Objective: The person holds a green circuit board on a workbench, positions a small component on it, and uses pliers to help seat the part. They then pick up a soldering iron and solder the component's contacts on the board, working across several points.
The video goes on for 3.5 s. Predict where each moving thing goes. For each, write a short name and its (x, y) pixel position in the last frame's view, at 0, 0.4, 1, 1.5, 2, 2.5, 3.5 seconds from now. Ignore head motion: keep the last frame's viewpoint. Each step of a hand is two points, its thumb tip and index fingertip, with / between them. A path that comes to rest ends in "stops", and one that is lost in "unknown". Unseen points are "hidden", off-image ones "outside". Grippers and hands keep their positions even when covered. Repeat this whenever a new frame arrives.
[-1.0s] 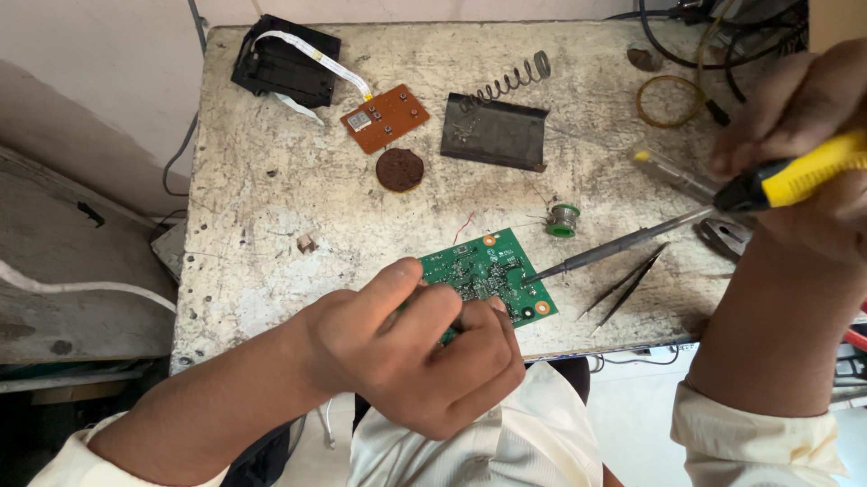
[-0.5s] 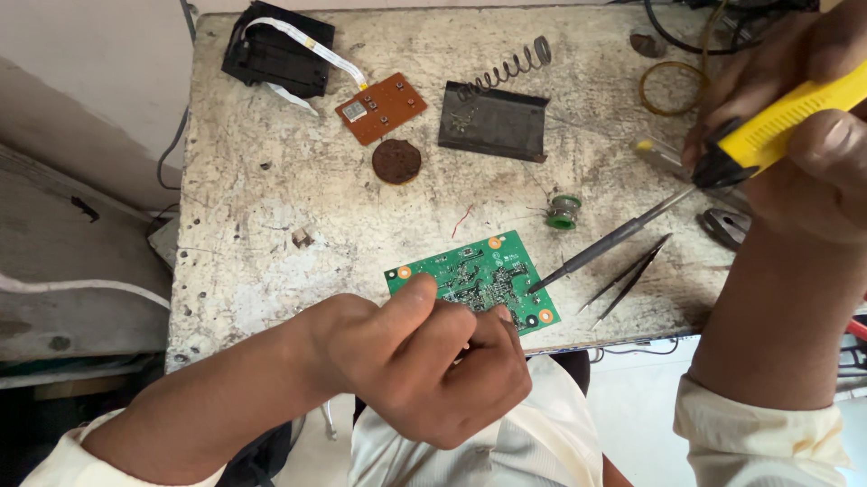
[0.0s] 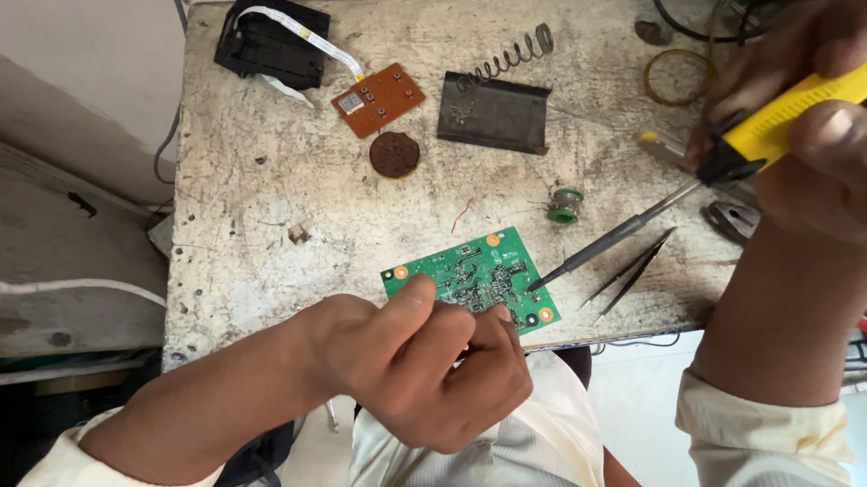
green circuit board: (471, 288) (472, 287) (469, 281) (469, 284) (470, 245) (479, 241) (500, 234)
yellow-handled soldering iron: (718, 169) (683, 135) (689, 127) (692, 131) (734, 62) (644, 139) (617, 159)
left hand: (474, 311)/(447, 339) (469, 303)/(455, 339) (469, 298)/(451, 339) (468, 308)/(441, 339) (508, 269)/(452, 266) (514, 267)/(454, 263) (532, 257)/(473, 251)
right hand: (818, 120)/(821, 77) (746, 83)/(742, 85) (765, 64)/(752, 57) (775, 69)/(761, 62) (755, 132)/(782, 78) (635, 213)/(688, 159) (578, 238)/(643, 179)

